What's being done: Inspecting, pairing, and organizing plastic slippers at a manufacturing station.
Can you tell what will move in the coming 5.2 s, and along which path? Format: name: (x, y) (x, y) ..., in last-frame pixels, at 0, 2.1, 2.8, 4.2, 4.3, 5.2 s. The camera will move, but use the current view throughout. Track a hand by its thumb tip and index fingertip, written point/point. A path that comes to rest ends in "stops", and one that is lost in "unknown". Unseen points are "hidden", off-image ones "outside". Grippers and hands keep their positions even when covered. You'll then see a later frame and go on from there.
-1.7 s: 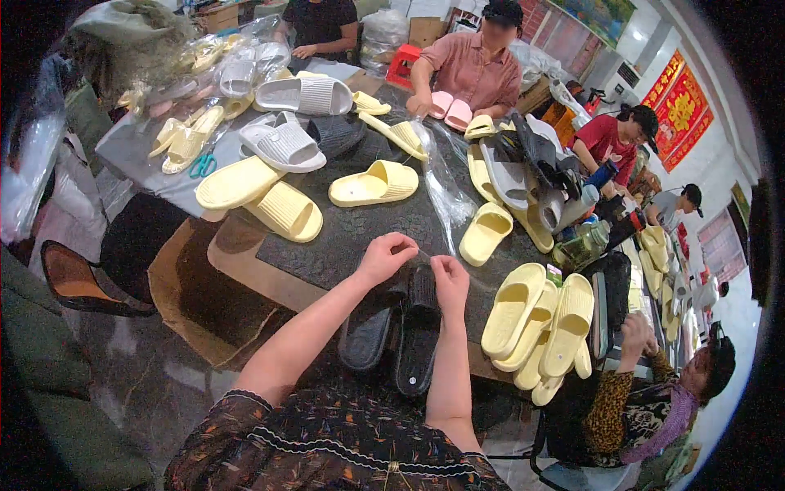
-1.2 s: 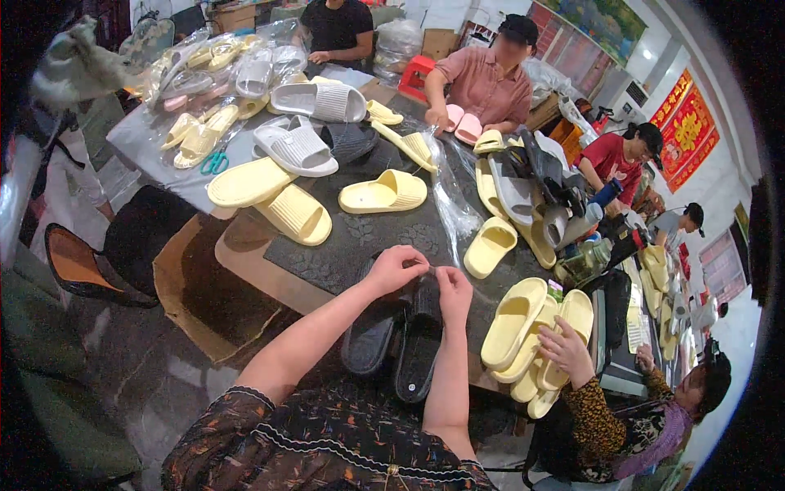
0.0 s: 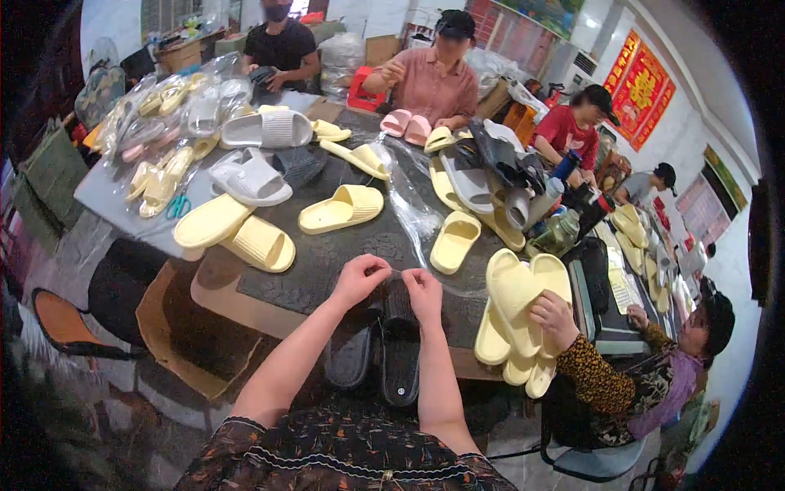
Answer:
left hand: (389, 274)/(387, 270) (386, 274)/(385, 270) (385, 270)/(383, 268) (260, 168)/(242, 148) (267, 163)/(244, 144) (275, 157)/(258, 140)
right hand: (402, 275)/(403, 274) (400, 275)/(400, 275) (406, 272)/(407, 272) (415, 277)/(420, 274) (414, 282)/(417, 281) (407, 290)/(409, 290)

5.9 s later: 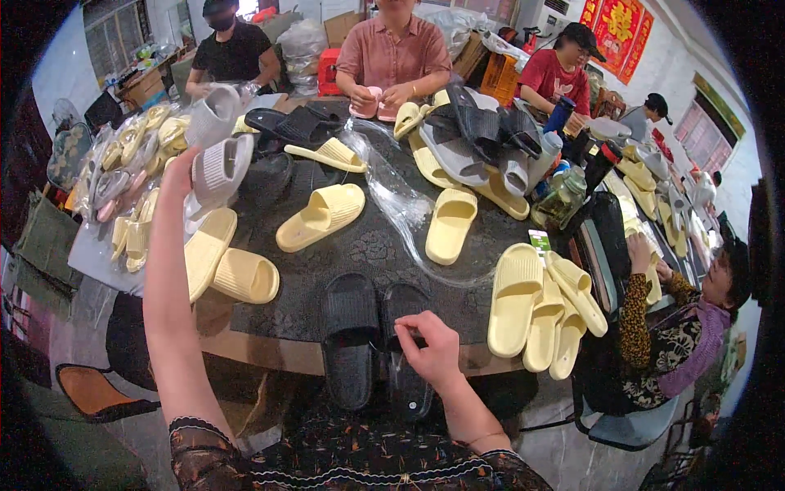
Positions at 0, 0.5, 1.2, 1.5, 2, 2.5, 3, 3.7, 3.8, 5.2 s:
black slipper: (350, 340) (349, 336) (489, 288) (549, 274) (524, 255) stops
black slipper with size sticker: (406, 352) (407, 347) (534, 321) (569, 312) (564, 305) stops
light grey slipper with size sticker: (221, 169) (296, 238) (320, 290) (371, 309) (387, 310) (413, 316) (402, 338) (399, 344) stops
light grey slipper: (215, 117) (226, 200) (247, 261) (300, 280) (335, 294) (343, 318) (341, 346) (342, 353) stops
left hand: (194, 146)/(201, 150) (214, 215)/(244, 209) (256, 290)/(268, 275) (323, 297)/(327, 284) (353, 300)/(345, 278) (344, 314)/(341, 276) (359, 329)/(349, 296) (369, 271)/(365, 268) (367, 266)/(363, 265) (358, 260)/(358, 263)
right hand: (401, 327)/(404, 323) (378, 355)/(406, 351) (518, 302)/(533, 321) (567, 286)/(581, 295) (442, 326)/(457, 303) (435, 315)/(437, 291) (426, 333)/(437, 311) (376, 275)/(379, 264) (377, 275)/(379, 265) (384, 272)/(385, 271)

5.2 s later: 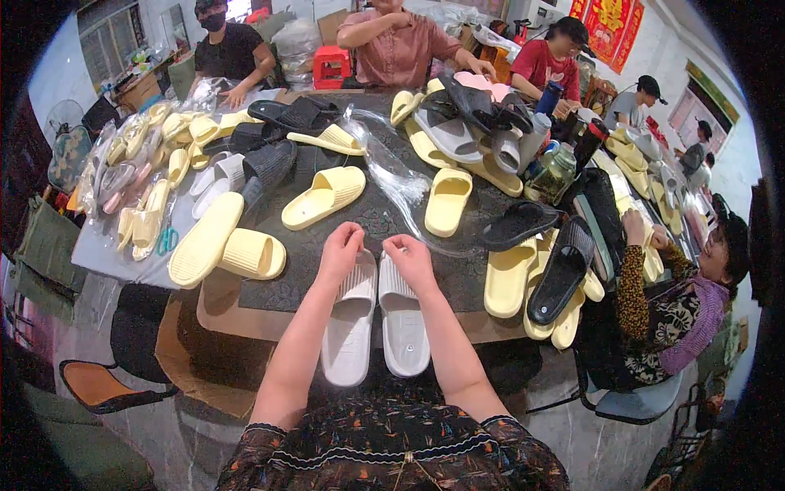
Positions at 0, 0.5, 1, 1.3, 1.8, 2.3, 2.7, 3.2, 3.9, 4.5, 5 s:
left hand: (362, 234)/(362, 238) (372, 239)/(372, 237) (378, 245)/(377, 238) (359, 233)/(359, 233) (376, 242)/(374, 239) (374, 243)/(375, 238) (372, 240)/(373, 237) (368, 236)/(368, 235) (372, 236)/(371, 236) (371, 236)/(371, 236) (378, 248)/(379, 247)

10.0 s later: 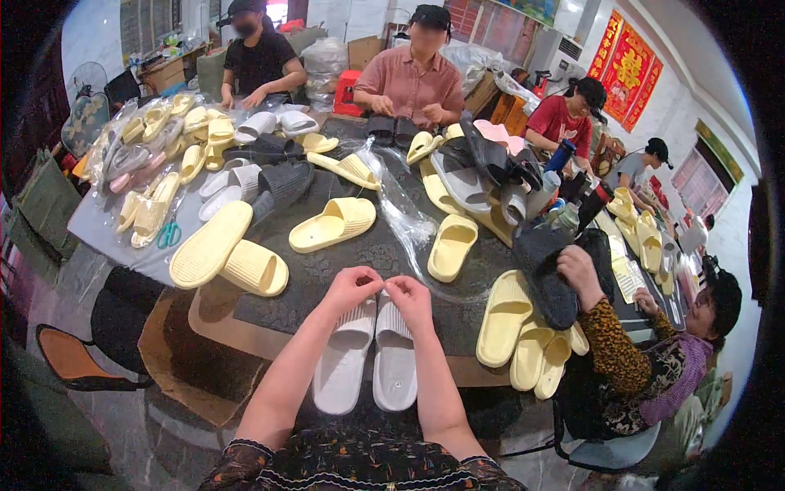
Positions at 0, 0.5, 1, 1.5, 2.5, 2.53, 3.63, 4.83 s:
light grey slipper with size sticker: (395, 351) (395, 351) (395, 351) (395, 351) (397, 341) (397, 340) (620, 333) (585, 321)
light grey slipper: (343, 356) (343, 356) (343, 356) (343, 356) (341, 348) (342, 347) (580, 317) (552, 314)
pale yellow slipper: (211, 243) (211, 243) (211, 243) (211, 243) (212, 240) (212, 238) (357, 277) (390, 290)
pale yellow slipper: (253, 268) (253, 268) (253, 268) (253, 268) (253, 268) (253, 268) (339, 347) (338, 356)
left hand: (381, 285)/(379, 285) (373, 278)/(373, 277) (379, 284)/(379, 283) (370, 271)/(371, 270) (195, 283)/(192, 256) (198, 282)/(193, 256) (294, 247)/(301, 245) (358, 327)/(348, 277)
right hand: (388, 285)/(388, 284) (391, 282)/(391, 281) (391, 280)/(391, 280) (392, 278)/(394, 275) (357, 342)/(382, 339) (359, 341)/(382, 339) (601, 320)/(606, 332) (568, 315)/(582, 313)

